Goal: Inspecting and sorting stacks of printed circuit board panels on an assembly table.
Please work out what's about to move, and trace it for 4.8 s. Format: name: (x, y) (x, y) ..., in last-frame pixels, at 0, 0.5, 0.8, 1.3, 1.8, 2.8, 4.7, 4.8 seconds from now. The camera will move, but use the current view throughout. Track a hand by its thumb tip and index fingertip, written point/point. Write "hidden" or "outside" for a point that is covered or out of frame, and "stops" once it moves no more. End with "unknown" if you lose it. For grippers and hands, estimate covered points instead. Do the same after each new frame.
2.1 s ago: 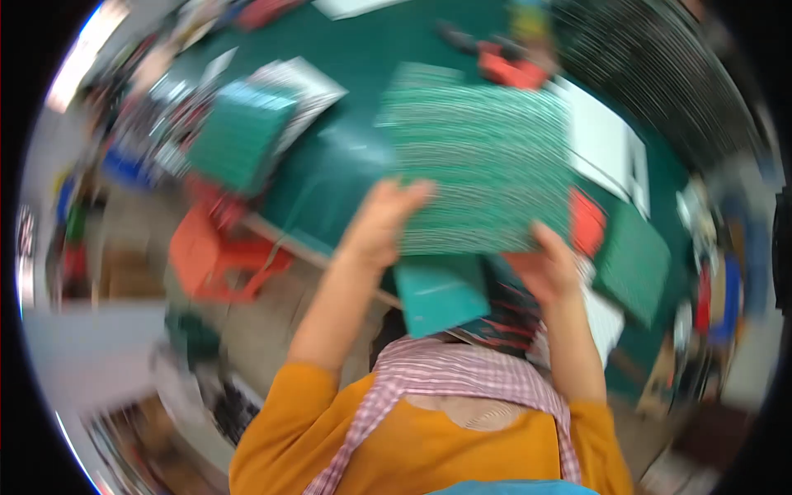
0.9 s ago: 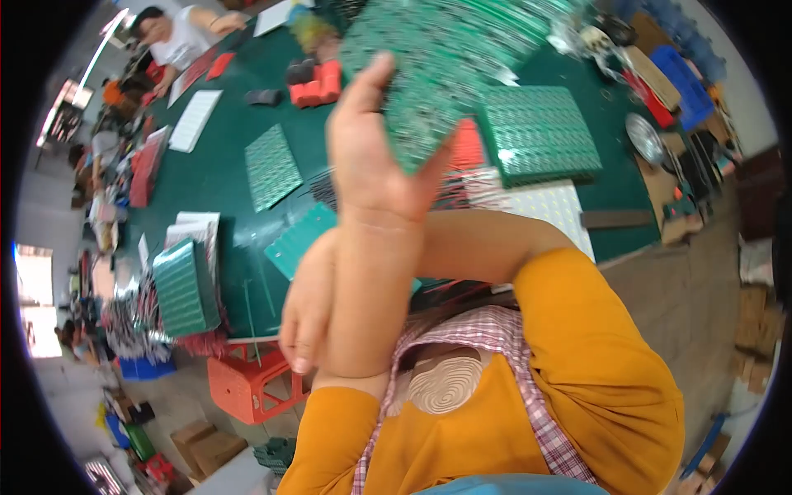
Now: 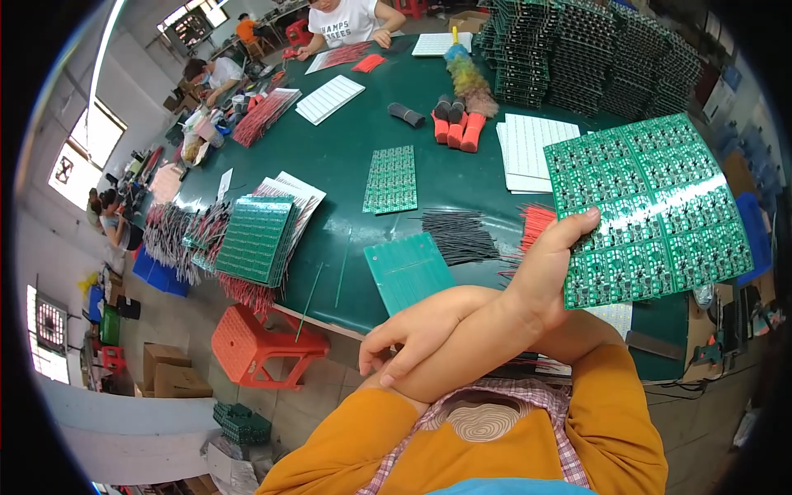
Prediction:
bright green circuit board panel: (650, 213) (651, 237) (647, 236) (643, 252) (630, 251) (538, 133) (444, 270) (441, 210)
left hand: (598, 213)/(617, 205) (602, 233)/(622, 229) (600, 230)/(619, 225) (593, 249)/(608, 245) (584, 250)/(596, 247) (474, 133)/(495, 132) (390, 270)/(402, 258) (354, 221)/(384, 213)
right hand: (402, 380)/(391, 370) (396, 374)/(381, 367) (394, 364)/(383, 360) (383, 371)/(373, 364) (391, 374)/(379, 367) (506, 188)/(499, 187) (507, 276)/(493, 260) (505, 234)/(494, 225)

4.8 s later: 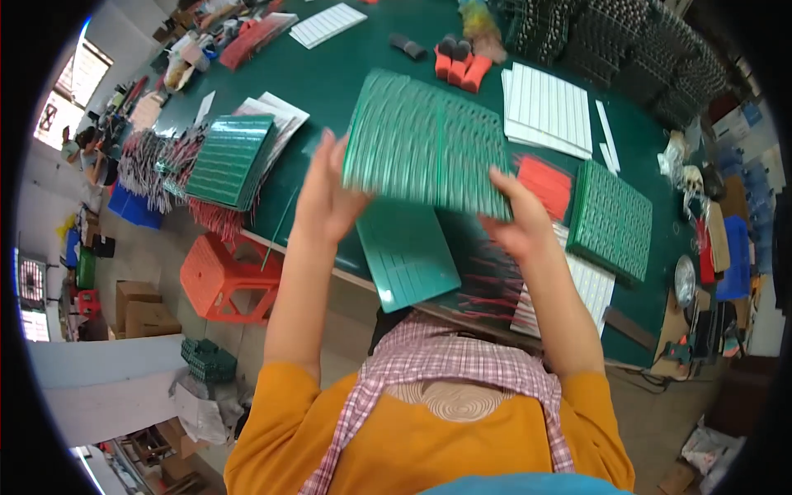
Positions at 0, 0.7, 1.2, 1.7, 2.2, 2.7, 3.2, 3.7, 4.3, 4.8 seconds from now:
bright green circuit board panel: (428, 146) (405, 209) (458, 205) (454, 208) (446, 189) (423, 190) (437, 188) (431, 193) (439, 195) (449, 196)
left hand: (336, 146)/(368, 144) (345, 203)/(357, 187) (315, 207)/(325, 190) (358, 228)/(368, 222) (369, 234)/(382, 231) (369, 234)/(383, 232) (369, 234)/(384, 232) (368, 235)/(383, 233) (368, 235)/(384, 234) (374, 228)/(385, 228)
right hand: (492, 181)/(481, 172) (478, 221)/(465, 205) (511, 213)/(502, 207) (500, 192)/(497, 189) (490, 165)/(485, 162) (465, 168)/(461, 162) (478, 170)/(474, 163) (470, 176)/(470, 168) (488, 276)/(467, 246) (426, 247)/(428, 246)

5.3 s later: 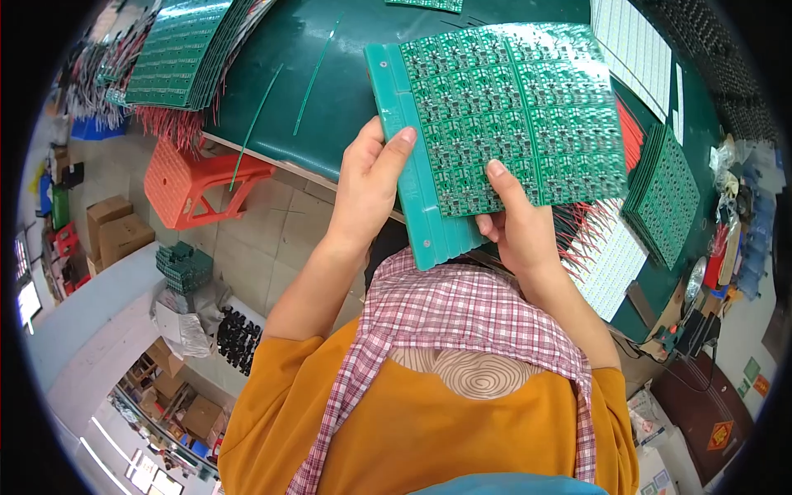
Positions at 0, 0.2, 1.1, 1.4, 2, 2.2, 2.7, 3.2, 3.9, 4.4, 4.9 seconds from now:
bright green circuit board panel: (520, 118) (514, 119) (524, 102) (509, 111) (553, 112) (592, 125) (606, 178) (584, 92) (577, 142) (537, 110) (536, 100)
left hand: (410, 128)/(423, 121) (410, 128)/(422, 120) (412, 128)/(422, 117) (404, 125)/(400, 103) (408, 112)/(414, 124) (443, 55)/(452, 68) outside/(647, 47) (479, 75)/(501, 55) (383, 109)/(402, 93) (379, 150)/(384, 131) (385, 148)/(397, 133)
right hand: (493, 165)/(486, 171) (494, 167)/(481, 176) (483, 184)/(474, 204) (503, 164)/(484, 177) (520, 210)/(507, 202) (603, 218)/(572, 180) (661, 296)/(653, 211) (607, 206)/(581, 169) (558, 200)/(551, 160) (500, 171)/(499, 158) (499, 165)/(499, 167)

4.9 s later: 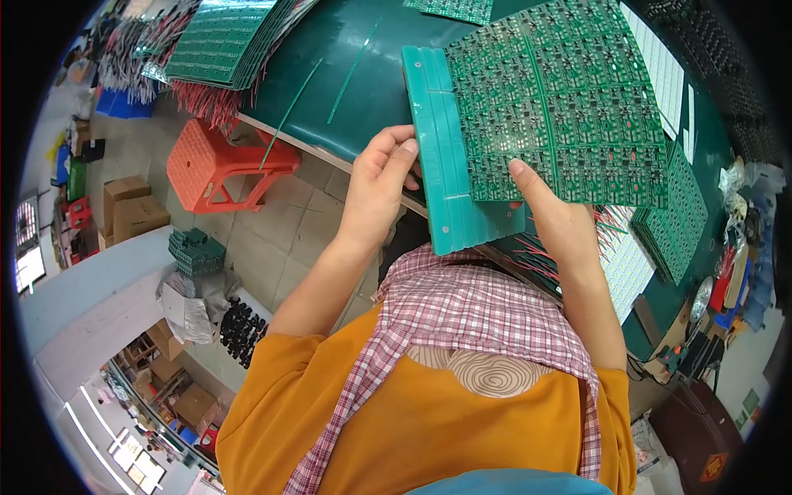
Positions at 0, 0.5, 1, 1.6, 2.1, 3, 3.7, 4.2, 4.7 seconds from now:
bright green circuit board panel: (552, 109) (554, 109) (551, 114) (580, 103) (632, 116) (675, 145) (635, 135) (575, 154) (566, 162)
thin circuit board edge strip: hidden hidden hidden hidden (509, 79) (586, 104) hidden hidden hidden
left hand: (412, 144)/(424, 132) (463, 30)/(460, 20) (488, 45)/(478, 50) (473, 25)/(472, 28) (514, 32)/(511, 37) (611, 96)/(607, 95) (602, 137)/(603, 109) (526, 136)/(535, 114) (521, 140)/(530, 121)
right hand: (516, 166)/(516, 170) (520, 165)/(514, 169) (517, 169)/(506, 176) (548, 163)/(535, 153) (575, 185)/(568, 174) (660, 192)/(645, 169) (598, 222)/(592, 174) (638, 221)/(623, 183) (618, 214)/(609, 177)

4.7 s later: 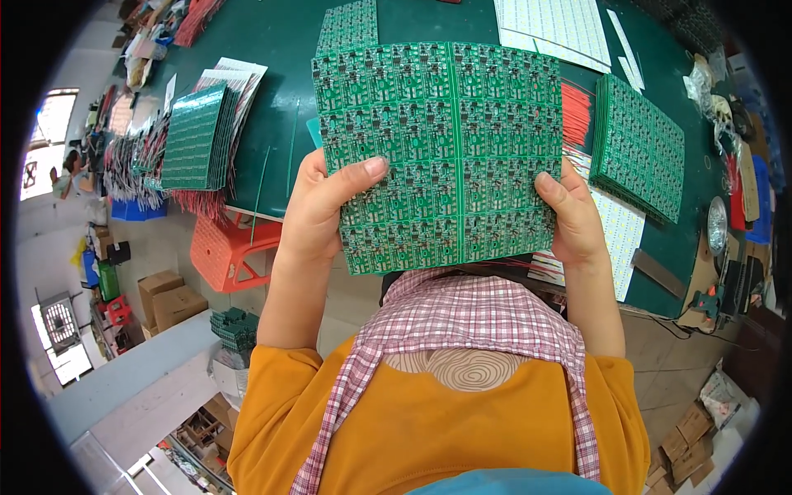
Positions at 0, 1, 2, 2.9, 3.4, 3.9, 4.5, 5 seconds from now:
bright green circuit board panel: (448, 157) (447, 129) hidden (486, 132) (467, 137) (464, 147) (450, 154) (440, 157)
dark green circuit board panel: (196, 139) (187, 143) (171, 123) (181, 124) (107, 144) (178, 125) (192, 135) (192, 135)
left hand: (376, 165)/(389, 143) (216, 161)/(199, 154) (130, 233)/(134, 210) (140, 211)/(142, 190) (111, 185)/(105, 177) (178, 166)/(173, 158) (298, 156)/(336, 136) (367, 170)/(380, 151)
right hand: (540, 177)/(523, 146) (527, 140)/(515, 118) unknown

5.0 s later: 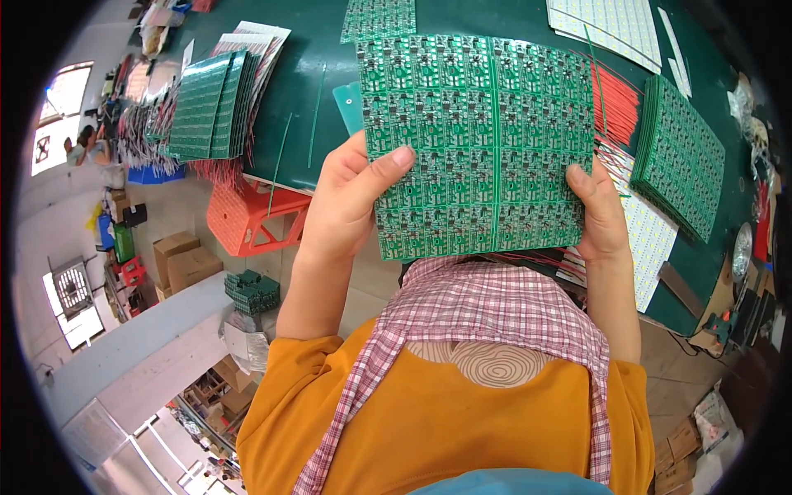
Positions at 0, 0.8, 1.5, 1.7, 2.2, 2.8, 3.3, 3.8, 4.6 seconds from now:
bright green circuit board panel: (483, 146) (508, 127) (511, 123) (508, 128) (512, 122) (516, 115) stops
dark green circuit board panel: (200, 106) (200, 105) (183, 117) (289, 109) (297, 123) (301, 131) stops
left hand: (402, 154)/(418, 133) (231, 117)/(190, 124) (144, 190)/(150, 175) (204, 177)/(215, 155) (216, 183)/(233, 157) (217, 192)/(233, 165) stops
right hand: (573, 165)/(551, 136) (585, 154)/(572, 135) stops

